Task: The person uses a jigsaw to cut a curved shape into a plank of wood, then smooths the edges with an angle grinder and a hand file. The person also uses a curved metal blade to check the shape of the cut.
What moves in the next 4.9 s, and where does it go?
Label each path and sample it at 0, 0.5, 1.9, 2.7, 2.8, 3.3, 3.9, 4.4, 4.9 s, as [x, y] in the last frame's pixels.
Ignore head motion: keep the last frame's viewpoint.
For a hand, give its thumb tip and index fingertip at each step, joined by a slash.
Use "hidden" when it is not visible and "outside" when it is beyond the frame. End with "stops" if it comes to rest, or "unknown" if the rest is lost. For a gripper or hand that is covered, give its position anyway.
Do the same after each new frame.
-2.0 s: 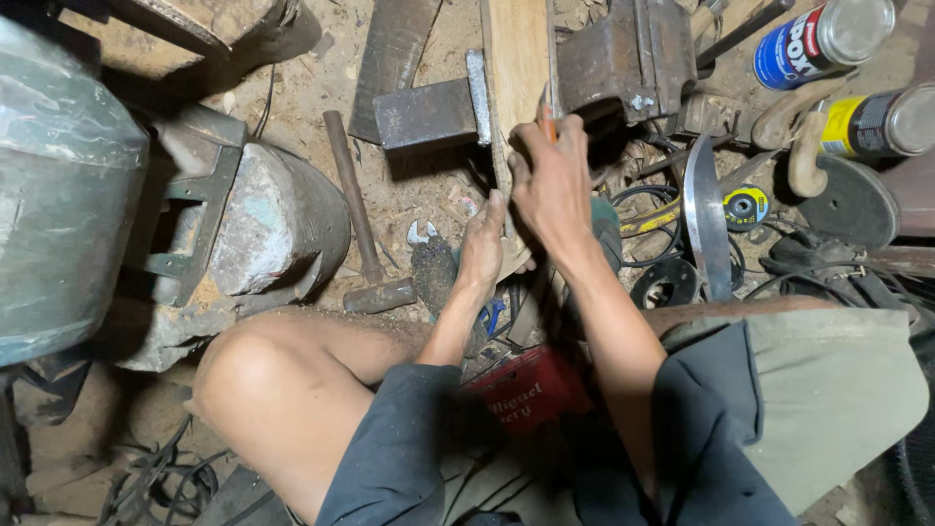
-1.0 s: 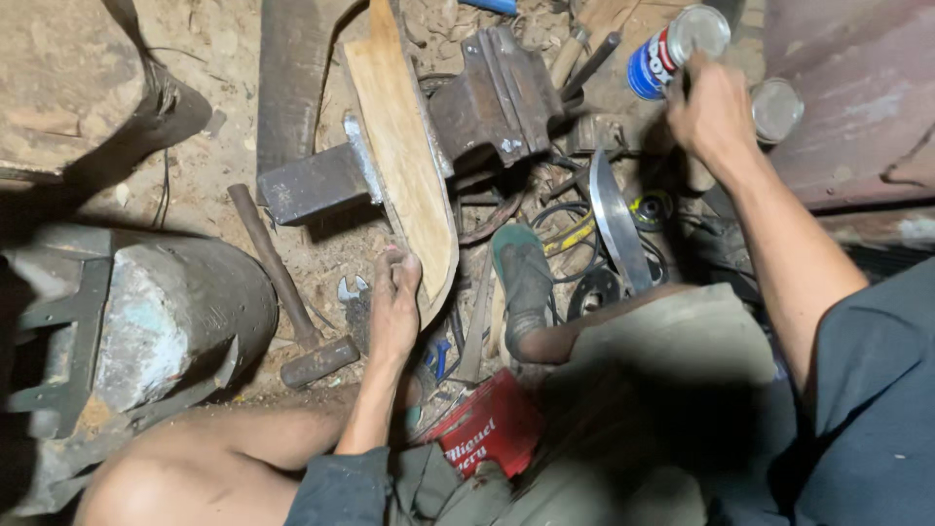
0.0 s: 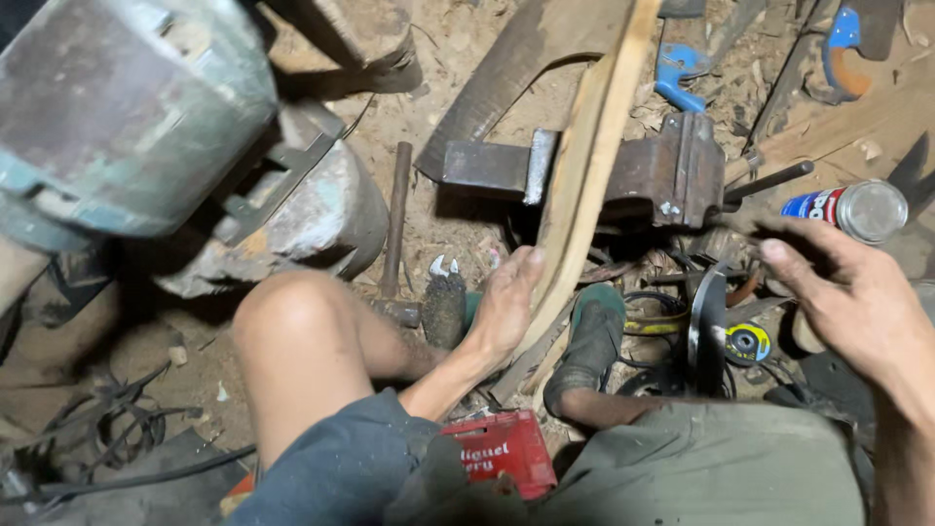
blade-shaped carved wooden piece: [584, 168] [668, 156] [728, 191] [664, 173] [662, 181] [649, 168] [609, 209] [641, 246] [658, 178]
left hand: [539, 249]/[557, 262] [532, 261]/[546, 249] [580, 267]/[606, 254] [582, 287]/[595, 242] [576, 271]/[587, 236] [567, 276]/[556, 226] [558, 266]/[611, 295] [575, 277]/[595, 305] [562, 274]/[548, 242]
right hand: [763, 246]/[762, 223] [699, 239]/[600, 184] [725, 237]/[741, 181] [692, 250]/[710, 168] [669, 260]/[706, 178] [660, 263]/[688, 195] [664, 270]/[667, 223] [665, 257]/[677, 186] [680, 253]/[679, 179]

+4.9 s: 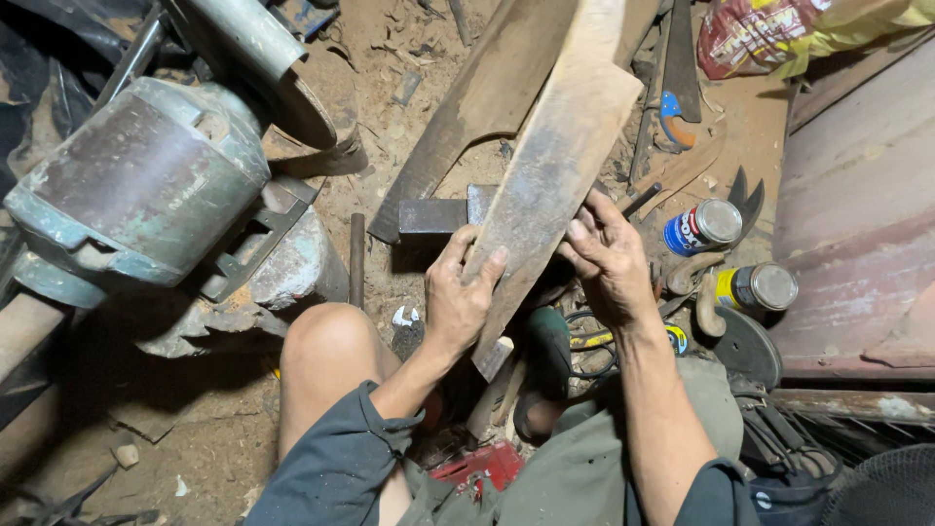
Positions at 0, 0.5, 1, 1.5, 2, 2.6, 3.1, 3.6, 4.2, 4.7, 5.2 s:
blade-shaped carved wooden piece: [552, 175] [604, 161] [621, 196] [611, 210] [607, 206] [594, 205] [605, 247] [593, 264] [576, 255] [572, 258] [569, 252]
left hand: [503, 249]/[490, 234] [528, 284]/[515, 262] [565, 327]/[562, 304] [549, 288]/[537, 258] [545, 287]/[537, 262] [532, 275]/[526, 253] [482, 277]/[493, 240] [498, 273]/[495, 218] [545, 305]/[532, 228] [547, 304]/[534, 241] [555, 312]/[543, 257]
right hand: [575, 218]/[567, 178] [572, 223]/[571, 180] [678, 206]/[591, 167] [685, 225]/[563, 183] [665, 215]/[570, 182] [599, 221]/[568, 206] [553, 264]/[546, 250] [555, 250]/[547, 224] [586, 236]/[578, 204] [566, 245]/[580, 205] [559, 242]/[574, 209]

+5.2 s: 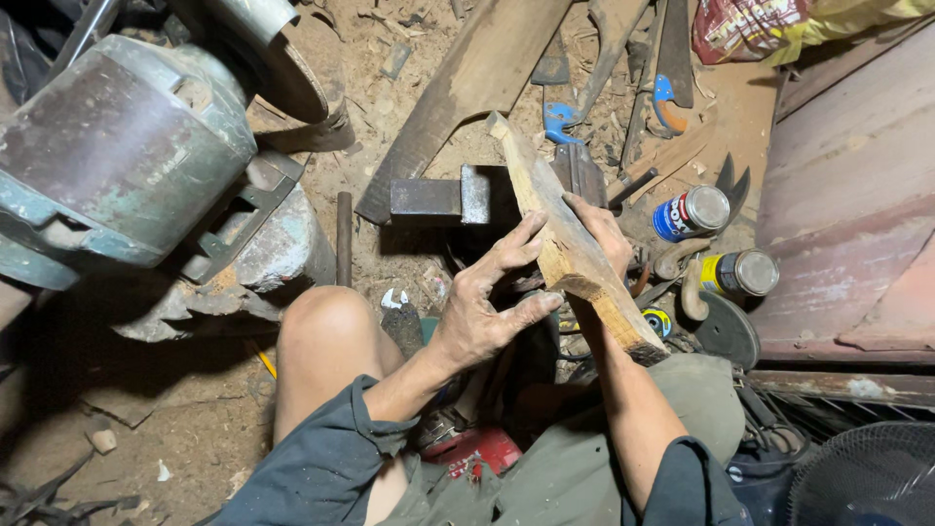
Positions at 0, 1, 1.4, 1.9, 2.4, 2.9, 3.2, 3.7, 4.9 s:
blade-shaped carved wooden piece: [567, 241] [541, 227] [535, 197] [529, 179] [525, 180] [525, 193] [509, 218] [507, 233] [522, 266]
left hand: [553, 302]/[543, 246] [516, 264]/[522, 225] [530, 279]/[532, 240] [527, 279]/[529, 258] [524, 273]/[521, 256] [501, 254]/[508, 235] [484, 235]/[499, 226] [484, 226]/[503, 232] [571, 245]/[556, 238]
right hand: [555, 231]/[572, 197] [570, 218]/[595, 169] [554, 225]/[536, 201] [556, 229]/[550, 198] [557, 230]/[558, 196] [576, 225]/[561, 197] [559, 231]/[545, 197] [566, 238]/[561, 202] [730, 491]/[725, 479]

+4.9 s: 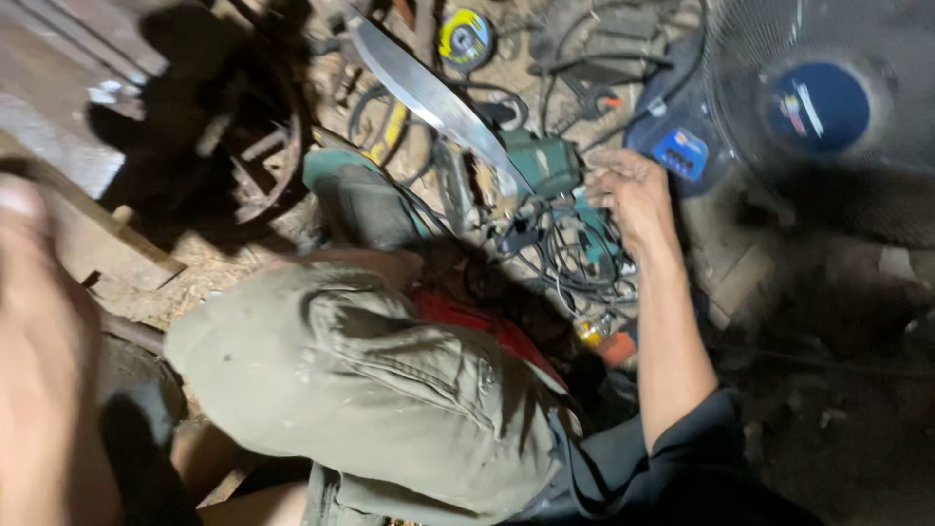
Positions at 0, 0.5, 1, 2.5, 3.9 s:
orange and black angle grinder: [622, 346] [622, 346] [688, 293] outside outside
left hand: [70, 210]/[72, 202] [386, 258]/[356, 226] [328, 248]/[322, 261] outside/[145, 440] [89, 466]/[163, 437]
right hand: [604, 180]/[595, 171] [693, 253]/[686, 255] [664, 302]/[664, 299] outside [103, 453]/[85, 412]

